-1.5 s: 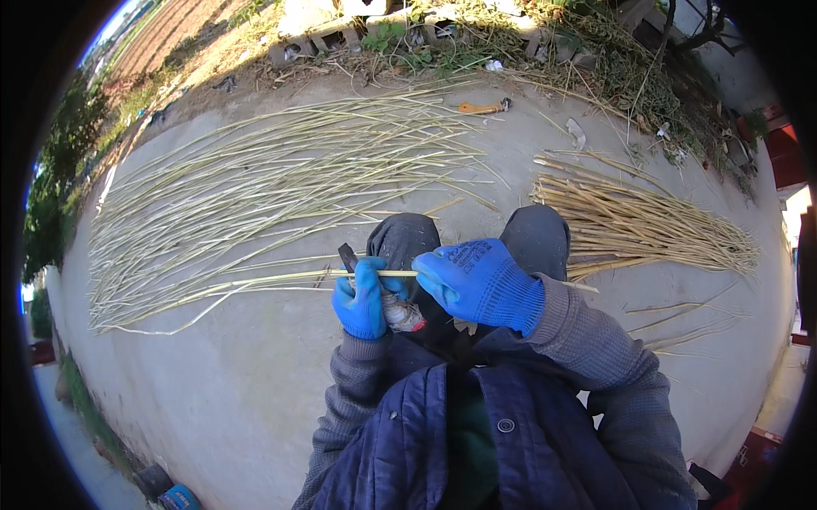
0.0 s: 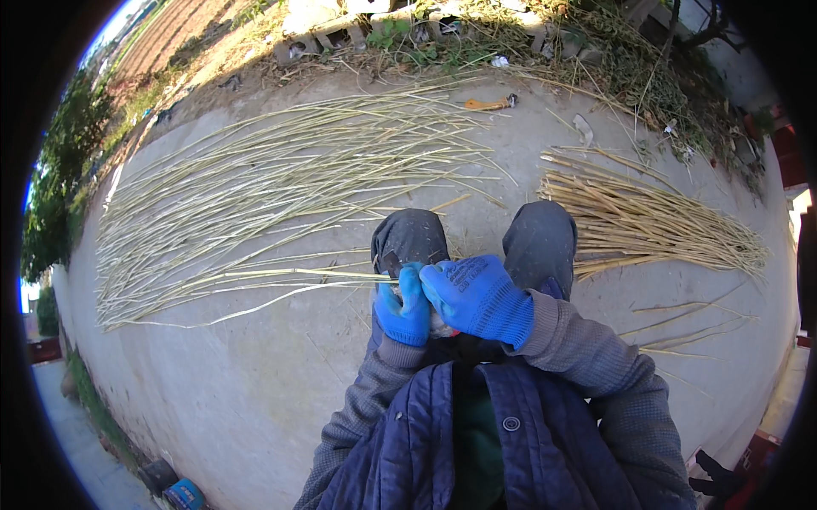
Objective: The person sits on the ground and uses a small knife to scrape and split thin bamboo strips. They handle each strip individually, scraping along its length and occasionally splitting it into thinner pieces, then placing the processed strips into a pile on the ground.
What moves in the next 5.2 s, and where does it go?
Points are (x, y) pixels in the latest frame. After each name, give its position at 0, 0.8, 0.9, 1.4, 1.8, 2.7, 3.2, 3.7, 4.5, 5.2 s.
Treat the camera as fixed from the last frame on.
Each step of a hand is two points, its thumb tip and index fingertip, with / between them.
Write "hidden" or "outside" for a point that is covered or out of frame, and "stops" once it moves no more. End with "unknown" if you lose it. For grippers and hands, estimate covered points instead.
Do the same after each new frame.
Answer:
small knife with cloth-wrapped handle: (416, 301) (391, 294) (389, 293) (430, 314) (439, 306) (391, 307) (363, 264) (382, 224) (419, 254) (445, 243)
thin pale bamboo stalk: (319, 275) (301, 279) (298, 274) (305, 269) (282, 260) (262, 256) (266, 238) hidden hidden hidden
left hand: (410, 273)/(415, 266) (370, 269)/(393, 264) (372, 265)/(396, 260) (419, 267)/(437, 262) (423, 258)/(448, 263) (377, 259)/(403, 266) (345, 229)/(367, 232) (384, 183)/(408, 194) (437, 257)/(431, 242) (461, 247)/(451, 240)
right hand: (430, 294)/(436, 286) (445, 289)/(441, 275) (453, 287)/(450, 274) (454, 284)/(450, 274) (446, 279)/(438, 276) (408, 246)/(400, 257) (419, 218)/(415, 207) (574, 299)/(574, 298) (579, 276)/(584, 277) (591, 260)/(591, 255)

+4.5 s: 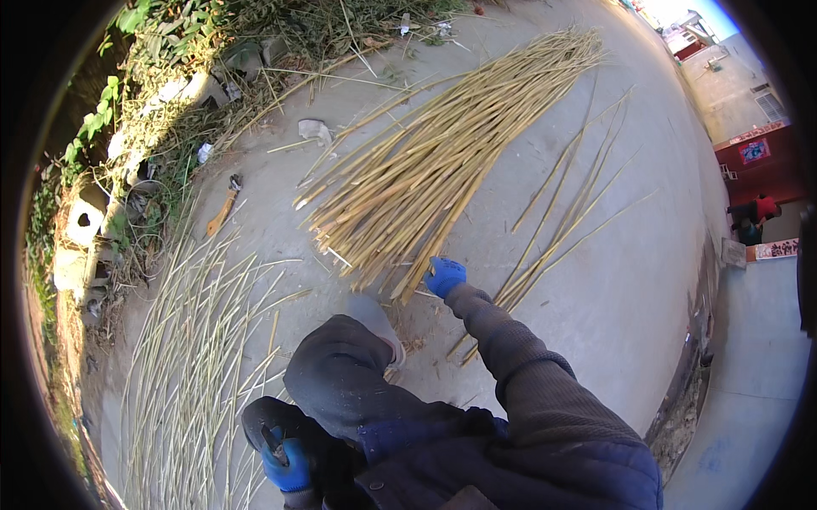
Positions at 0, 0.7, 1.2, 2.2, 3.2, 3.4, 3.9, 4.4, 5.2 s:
small knife with cloth-wrapped handle: (276, 453) (276, 439) (274, 438) (275, 434) (260, 457) (267, 458) (274, 501) outside outside
long yellowish bamboo stalk: hidden hidden hidden (434, 214) (431, 196) (423, 261) (376, 353) (318, 506) outside
left hand: (287, 442)/(274, 432) (287, 430)/(280, 421) (287, 425)/(281, 420) (287, 422)/(283, 415) (268, 444)/(268, 437) (268, 436)/(257, 426) (251, 494)/(250, 475) outside outside
right hand: (426, 272)/(433, 265) (424, 244)/(421, 237) (433, 233)/(428, 222) (436, 232)/(429, 225) (430, 217)/(425, 204) (413, 278)/(407, 260) (366, 362)/(327, 358) outside outside

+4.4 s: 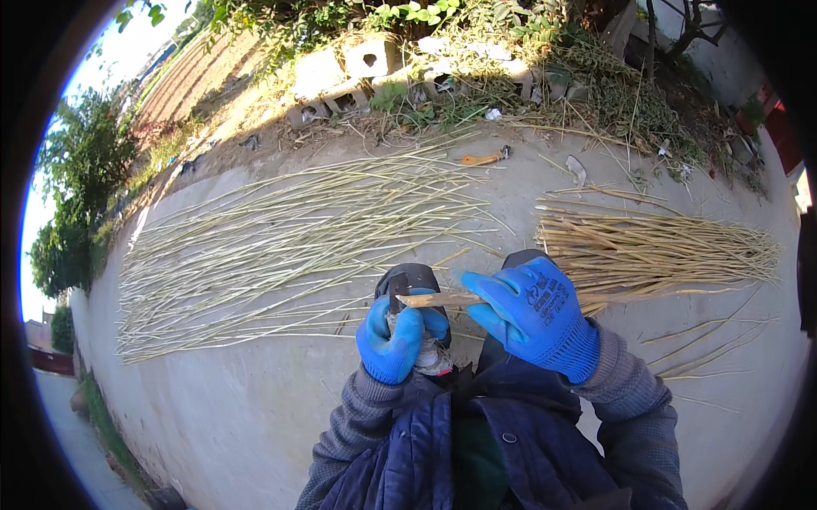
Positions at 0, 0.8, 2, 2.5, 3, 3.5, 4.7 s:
small knife with cloth-wrapped handle: (415, 340) (402, 356) (365, 337) (399, 336) (386, 337) (367, 326) (352, 334)
long yellowish bamboo stalk: (549, 297) (517, 333) (484, 319) (469, 324) (441, 321) (440, 313) (424, 332)
left hand: (412, 313)/(424, 304) (415, 349)/(417, 330) (346, 315)/(374, 309) (371, 324)/(386, 303) (376, 321)/(386, 300) (345, 307)/(365, 290) (349, 310)/(375, 299)
right hand: (474, 314)/(472, 275) (457, 353)/(453, 323) (443, 336)/(445, 306) (441, 345)/(450, 312) (444, 339)/(450, 314) (448, 331)/(457, 304) (450, 346)/(453, 323)

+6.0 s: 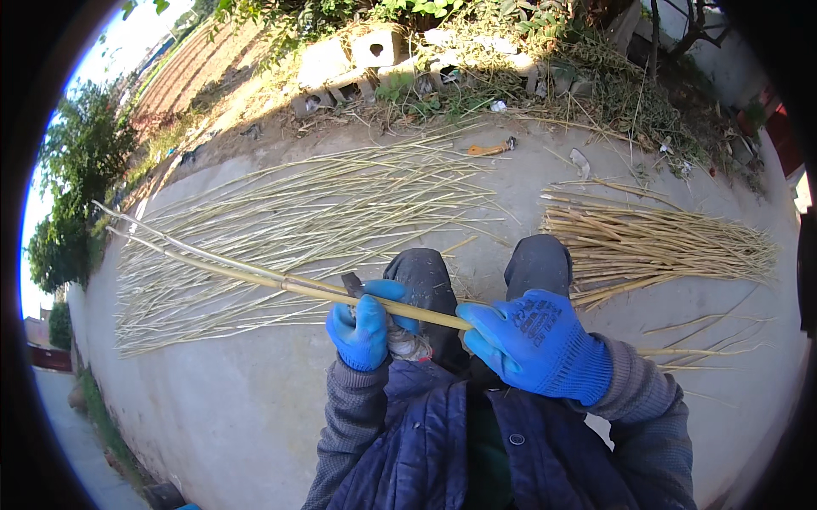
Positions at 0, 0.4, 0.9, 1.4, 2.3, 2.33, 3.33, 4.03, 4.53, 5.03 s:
small knife with cloth-wrapped handle: (386, 321) (377, 328) (311, 359) (335, 367) (319, 379) (333, 377) (323, 377) (352, 370) (343, 365) (354, 364)
long yellowish bamboo stalk: (428, 315) (412, 320) (363, 343) (336, 349) (317, 362) (319, 362) (322, 358) (340, 355) (330, 350) (335, 349)
left hand: (358, 297)/(383, 286) (371, 308)/(388, 295) (290, 340)/(311, 319) (293, 354)/(314, 338) (285, 358)/(303, 345) (297, 354)/(316, 343) (292, 358)/(311, 347) (335, 349)/(351, 346) (310, 345)/(329, 337) (335, 348)/(347, 338)
right hand: (475, 344)/(476, 317) (458, 348)/(456, 320) (432, 352)/(424, 331) (376, 352)/(376, 337) (349, 362)/(348, 350) (347, 363)/(347, 352) (360, 359)/(369, 350) (361, 357)/(368, 348) (359, 350)/(369, 342) (361, 351)/(373, 344)

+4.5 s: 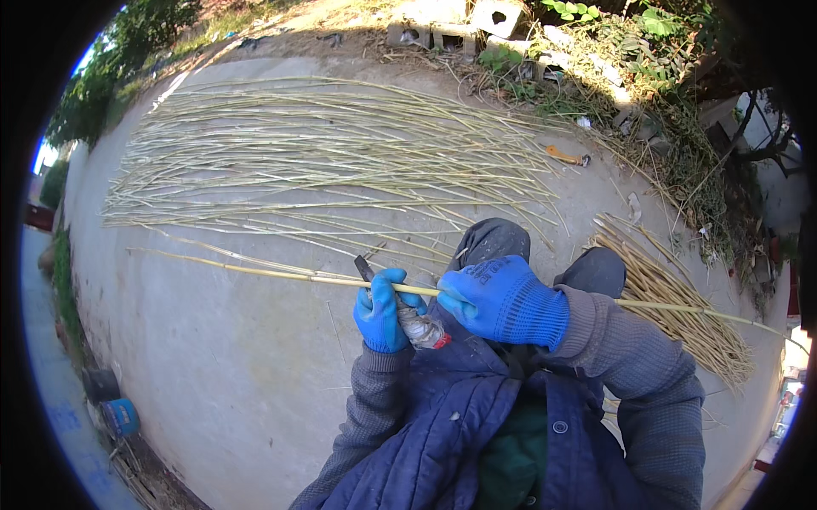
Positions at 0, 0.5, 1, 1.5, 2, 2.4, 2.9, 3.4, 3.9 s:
small knife with cloth-wrapped handle: (402, 310) (414, 313) (390, 310) (421, 308) (398, 298) (422, 299) (427, 300) (448, 299) (418, 276)
long yellowish bamboo stalk: (402, 288) (406, 289) (394, 288) (394, 283) (394, 275) (393, 272) (393, 268) (392, 261) (376, 243)
left hand: (372, 275)/(394, 273) (399, 287)/(414, 281) (367, 274)/(384, 270) (400, 273)/(415, 272) (378, 266)/(396, 267) (418, 272)/(434, 273) (416, 264)/(432, 267) (439, 264)/(452, 268) (414, 243)/(431, 246)
right hand: (454, 301)/(461, 295) (448, 302)/(460, 298) (463, 296)/(463, 289) (466, 296)/(467, 288) (475, 293)/(478, 284) (470, 295)/(476, 289) (478, 296)/(486, 289) (479, 293)/(484, 284) (501, 282)/(509, 276)

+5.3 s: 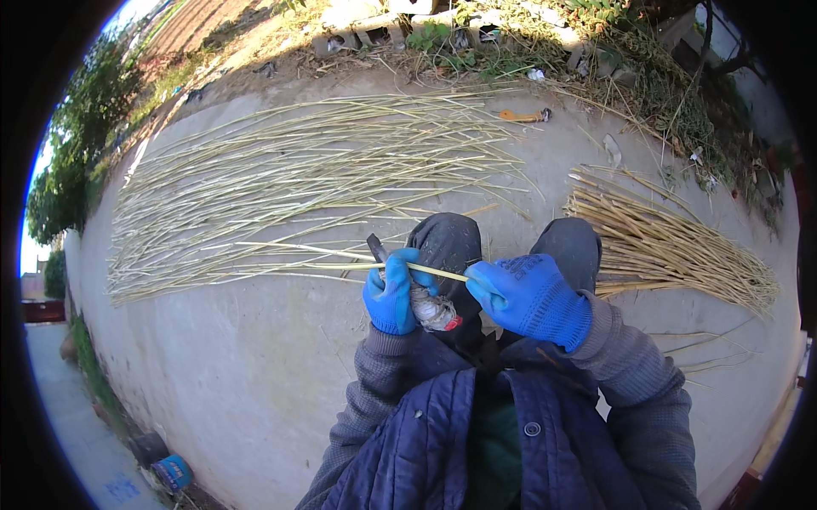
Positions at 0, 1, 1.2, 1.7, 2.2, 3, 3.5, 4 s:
small knife with cloth-wrapped handle: (415, 292) (450, 313) (446, 312) (421, 298) (383, 272) (373, 222) (347, 291) hidden
long yellowish bamboo stalk: (332, 264) (338, 259) (327, 262) (278, 273) (249, 282) hidden hidden hidden
short bamboo offcut: hidden hidden hidden (475, 242) (530, 234) (554, 267) hidden hidden
left hand: (390, 257)/(413, 256) (446, 266)/(465, 270) (430, 264)/(453, 264) (401, 258)/(424, 256) (405, 264)/(385, 272) (381, 194)/(380, 200) (352, 264)/(361, 276) (379, 284)/(384, 293)
right hand: (473, 286)/(486, 283) (479, 285)/(480, 279) (481, 281)/(489, 278) (500, 257)/(502, 252) (543, 252)/(539, 248) (567, 293)/(565, 290) (698, 188)/(733, 164) (699, 349)/(705, 329)

